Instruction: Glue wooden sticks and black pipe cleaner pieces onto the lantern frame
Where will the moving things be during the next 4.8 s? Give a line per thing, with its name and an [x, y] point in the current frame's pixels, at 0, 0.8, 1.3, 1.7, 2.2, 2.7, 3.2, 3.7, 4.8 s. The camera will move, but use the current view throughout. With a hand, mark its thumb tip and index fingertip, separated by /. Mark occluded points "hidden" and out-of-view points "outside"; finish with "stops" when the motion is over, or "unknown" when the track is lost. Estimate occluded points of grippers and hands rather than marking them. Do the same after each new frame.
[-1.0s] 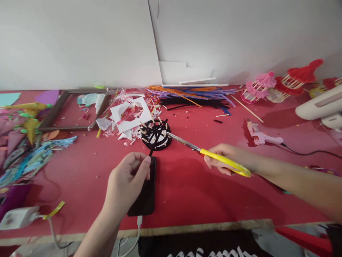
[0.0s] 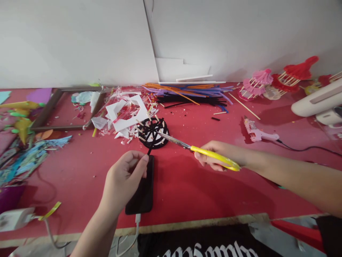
yellow and red handled scissors: [199, 151] [229, 183] [226, 183] [232, 175] [213, 147] [219, 137] stops
black pipe cleaner: [151, 148] [188, 168] [184, 166] [184, 158] [179, 152] [172, 161] [172, 163] [172, 163] [173, 169]
short black pipe cleaner piece: hidden hidden [215, 117] [215, 117] [215, 117] [214, 115] [188, 146] [191, 149] [192, 149]
short black pipe cleaner piece: [215, 119] [215, 119] [215, 119] [215, 119] [215, 119] [215, 119] [215, 119] [221, 109] [221, 110]
left hand: [148, 157]/[145, 163] [189, 171]/[185, 166] [182, 168]/[181, 174] [184, 160]/[184, 169] [182, 151]/[182, 160] [181, 148]/[180, 155] [180, 148]/[180, 155] [181, 148]/[181, 154] [182, 156]/[178, 160]
right hand: [192, 157]/[204, 165] [220, 187]/[234, 194] [219, 187]/[235, 193] [223, 179]/[237, 184] [217, 151]/[214, 143] [218, 120]/[218, 121] [192, 145]/[195, 147] [221, 110]/[220, 108] [193, 147]/[187, 150]

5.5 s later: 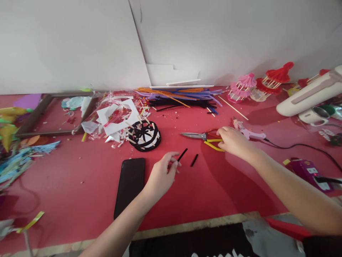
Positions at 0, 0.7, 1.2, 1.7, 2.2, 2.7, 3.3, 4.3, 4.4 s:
yellow and red handled scissors: [207, 138] [237, 190] [235, 190] [235, 181] [232, 181] [228, 184] [216, 177] stops
black pipe cleaner: [178, 160] [188, 167] [192, 166] [193, 171] [192, 172] [190, 172] [180, 162] stops
left hand: [177, 164]/[179, 157] [184, 172]/[183, 168] [189, 175]/[191, 171] [186, 182]/[188, 183] [184, 183]/[186, 187] [183, 182]/[185, 185] [173, 167]/[175, 171] stops
right hand: [224, 142]/[218, 139] [230, 194]/[243, 201] [229, 201]/[242, 200] [230, 191]/[245, 192] [227, 190]/[242, 192] [222, 194]/[240, 193] [208, 181]/[229, 194] [207, 180]/[230, 190] [208, 178]/[230, 191]

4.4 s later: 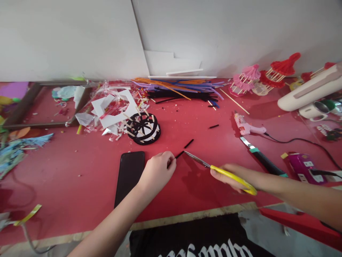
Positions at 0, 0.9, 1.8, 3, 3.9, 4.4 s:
yellow and red handled scissors: [217, 169] [222, 163] [218, 166] [222, 162] [222, 163] [218, 165]
black pipe cleaner: [178, 155] [183, 153] [182, 153] [188, 147] [187, 145] [186, 145]
left hand: [171, 160]/[173, 164] [175, 161]/[176, 162] [175, 161]/[174, 167] [182, 156]/[181, 157] [182, 151]/[182, 152] [182, 150]/[181, 152]
right hand: [208, 171]/[228, 183] [212, 167]/[235, 181] [208, 168]/[232, 182] [213, 166]/[237, 181] [212, 167]/[232, 176] [210, 170]/[229, 179]

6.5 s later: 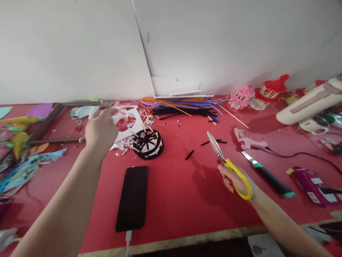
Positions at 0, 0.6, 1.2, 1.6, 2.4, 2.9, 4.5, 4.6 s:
yellow and red handled scissors: [226, 173] [231, 163] [231, 163] [230, 173] [231, 182] stops
round black and white lantern frame: [148, 143] [148, 143] [148, 143] [148, 143] [148, 143] [166, 167] [155, 138] [155, 138]
left hand: [120, 115]/[121, 111] [180, 119]/[179, 115] [177, 114]/[177, 110] [142, 99]/[152, 107] [149, 146]/[150, 148] [160, 153]/[164, 153] unknown

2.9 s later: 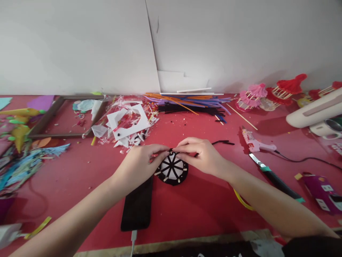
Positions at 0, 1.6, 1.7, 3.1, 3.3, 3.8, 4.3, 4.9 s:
yellow and red handled scissors: [240, 196] [240, 196] [240, 196] [240, 196] [240, 196] [240, 196] [240, 196] [238, 179]
round black and white lantern frame: [172, 167] [161, 135] stops
long black pipe cleaner: hidden hidden hidden [218, 153] [193, 165] [197, 168] [194, 176] [183, 171]
right hand: [177, 156]/[170, 153] [188, 114]/[182, 113] [183, 112]/[181, 109] [205, 157]/[200, 159] [194, 165]/[197, 168] [216, 162]/[212, 165] [215, 160]/[211, 162] [241, 178]/[246, 177]

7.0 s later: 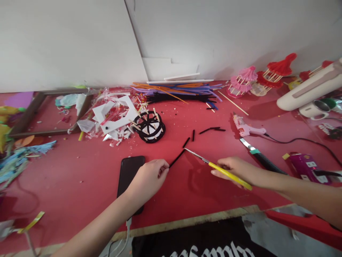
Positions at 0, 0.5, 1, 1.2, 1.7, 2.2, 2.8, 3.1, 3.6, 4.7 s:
long black pipe cleaner: [172, 163] [175, 162] [176, 164] [175, 164] [175, 163] [178, 163] [177, 159] [177, 159] [176, 158] [176, 171]
left hand: [164, 169]/[168, 172] [169, 166]/[172, 168] [170, 170]/[172, 170] [168, 171]/[170, 173] [168, 170]/[171, 171] [168, 172]/[172, 173] [169, 166]/[172, 168] [169, 166]/[172, 168] [168, 167]/[172, 168] [184, 141]/[183, 141]
right hand: [210, 175]/[225, 174] [215, 172]/[218, 177] [215, 163]/[220, 171] [214, 166]/[224, 170] [212, 172]/[221, 175] [216, 169]/[224, 175] [212, 167]/[219, 172] [209, 166]/[220, 170] [210, 172]/[227, 170] [215, 170]/[224, 172]

